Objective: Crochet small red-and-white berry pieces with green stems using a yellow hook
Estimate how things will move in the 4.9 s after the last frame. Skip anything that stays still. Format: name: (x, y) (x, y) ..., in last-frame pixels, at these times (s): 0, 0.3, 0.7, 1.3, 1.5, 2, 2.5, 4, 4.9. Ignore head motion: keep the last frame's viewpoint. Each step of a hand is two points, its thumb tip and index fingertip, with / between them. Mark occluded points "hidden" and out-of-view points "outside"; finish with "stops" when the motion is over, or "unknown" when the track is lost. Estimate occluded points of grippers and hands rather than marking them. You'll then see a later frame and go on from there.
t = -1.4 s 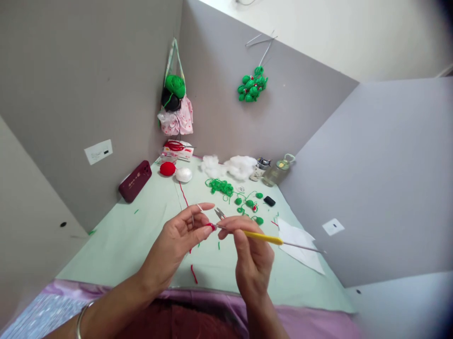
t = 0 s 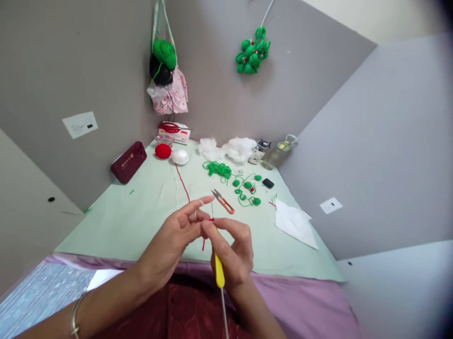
yellow-handled crochet hook: (220, 273) (251, 226) (264, 227) (257, 220) (253, 245) (247, 227) (250, 220) (256, 220) (247, 244)
right hand: (214, 234)/(204, 224) (229, 219)/(217, 219) (234, 218)/(225, 216) (238, 217)/(228, 219) (226, 230)/(216, 224) (228, 218)/(218, 217) (231, 215)/(222, 216) (234, 215)/(224, 215) (225, 227)/(216, 220)

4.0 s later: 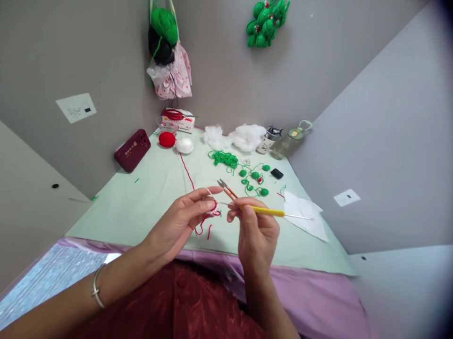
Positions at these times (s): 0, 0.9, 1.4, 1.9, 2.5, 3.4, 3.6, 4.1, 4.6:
yellow-handled crochet hook: (268, 212) (258, 238) (244, 243) (262, 210) (231, 250) (263, 218) (268, 218) (273, 221) (271, 220)
red-and-white crochet berry piece: (213, 207) (216, 214) (214, 220) (217, 213) (215, 217) (218, 215) (218, 216) (214, 213) (214, 214)
left hand: (221, 203)/(223, 193) (221, 207)/(223, 195) (223, 207)/(225, 195) (221, 209)/(222, 192) (222, 208)/(221, 193) (225, 211)/(224, 192) (224, 209)/(225, 196) (221, 206)/(218, 205) (220, 207)/(217, 207)
right hand: (243, 206)/(231, 205) (232, 218)/(222, 211) (229, 215)/(221, 209) (241, 206)/(230, 207) (223, 221)/(216, 212) (237, 209)/(228, 208) (242, 208)/(231, 206) (246, 211)/(235, 211) (244, 211)/(234, 210)

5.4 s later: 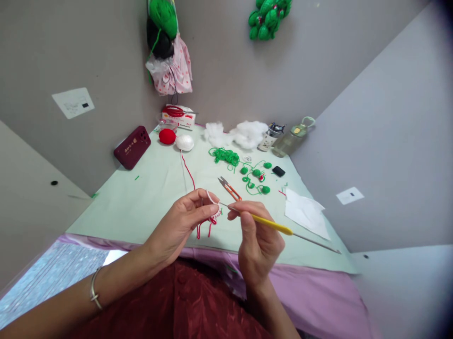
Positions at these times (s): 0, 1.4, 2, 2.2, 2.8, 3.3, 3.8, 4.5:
yellow-handled crochet hook: (274, 226) (262, 228) (271, 213) (272, 213) (276, 218) (274, 221) (272, 209) (269, 244)
left hand: (224, 205)/(217, 206) (228, 211)/(227, 190) (225, 206)/(228, 198) (225, 205)/(229, 197) (223, 204)/(225, 194) (224, 206)/(224, 194) (224, 205)/(225, 193) (219, 202)/(223, 189)
right hand: (243, 213)/(233, 208) (237, 212)/(228, 207) (246, 209)/(235, 208) (247, 209)/(236, 209) (247, 210)/(234, 209) (245, 212)/(232, 211) (250, 206)/(238, 209) (238, 221)/(228, 214)

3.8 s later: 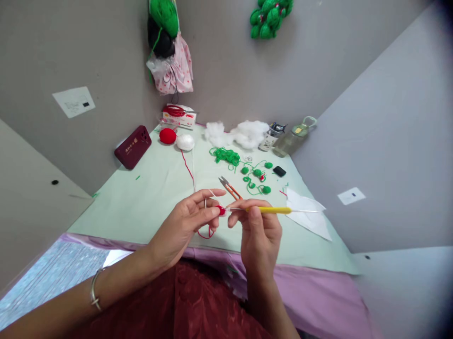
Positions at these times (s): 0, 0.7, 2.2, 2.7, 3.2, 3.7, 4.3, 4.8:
yellow-handled crochet hook: (274, 210) (271, 246) (280, 230) (270, 219) (274, 214) (279, 209) (261, 241) (238, 251)
left hand: (225, 205)/(226, 193) (220, 203)/(224, 189) (225, 208)/(223, 184) (226, 205)/(228, 187) (225, 203)/(229, 188) (225, 210)/(230, 192) (225, 205)/(227, 192) (228, 202)/(231, 191)
right hand: (252, 207)/(239, 209) (239, 221)/(230, 215) (245, 218)/(234, 212) (245, 209)/(233, 208) (248, 207)/(237, 208) (255, 206)/(241, 209) (238, 218)/(227, 211) (234, 218)/(227, 208)

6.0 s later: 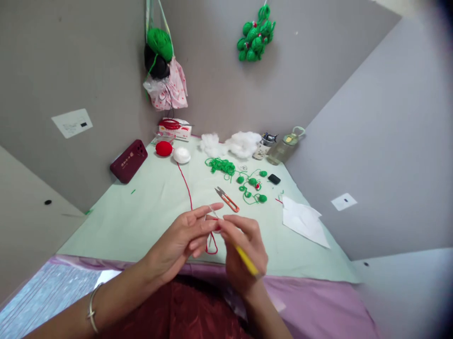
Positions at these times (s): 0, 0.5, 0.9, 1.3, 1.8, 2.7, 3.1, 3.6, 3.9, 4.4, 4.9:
yellow-handled crochet hook: (247, 261) (231, 261) (258, 226) (262, 224) (253, 256) (255, 255) (268, 227) (266, 236) (256, 227) (263, 233) (250, 254)
right hand: (230, 232)/(220, 225) (226, 230)/(217, 224) (233, 219)/(225, 219) (240, 221)/(228, 223) (226, 235)/(214, 229) (226, 234)/(214, 229) (241, 221)/(230, 222) (235, 226)/(225, 222) (233, 219)/(223, 219) (239, 226)/(227, 224) (226, 232)/(216, 223)

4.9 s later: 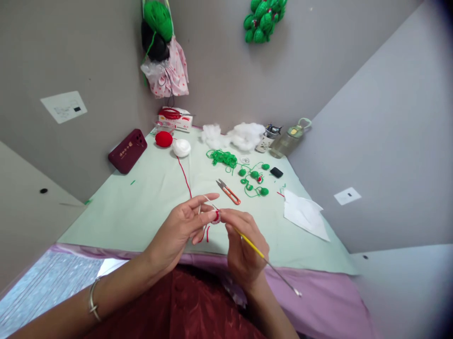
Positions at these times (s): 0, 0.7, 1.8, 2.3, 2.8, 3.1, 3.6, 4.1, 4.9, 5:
yellow-handled crochet hook: (254, 248) (265, 236) (276, 216) (261, 213) (270, 213) (274, 222) (267, 245) (243, 273) (274, 225) (273, 214)
left hand: (222, 210)/(221, 197) (218, 209)/(217, 197) (223, 208)/(226, 196) (226, 216)/(221, 190) (224, 212)/(223, 196) (223, 211)/(221, 198) (222, 209)/(221, 202) (228, 212)/(221, 189) (230, 218)/(227, 190) (229, 222)/(230, 196)
right hand: (229, 225)/(219, 215) (238, 224)/(226, 221) (247, 211)/(236, 210) (240, 208)/(231, 207) (250, 210)/(238, 213) (245, 215)/(233, 215) (237, 225)/(223, 222) (226, 232)/(222, 224) (248, 217)/(239, 217) (256, 212)/(245, 215)

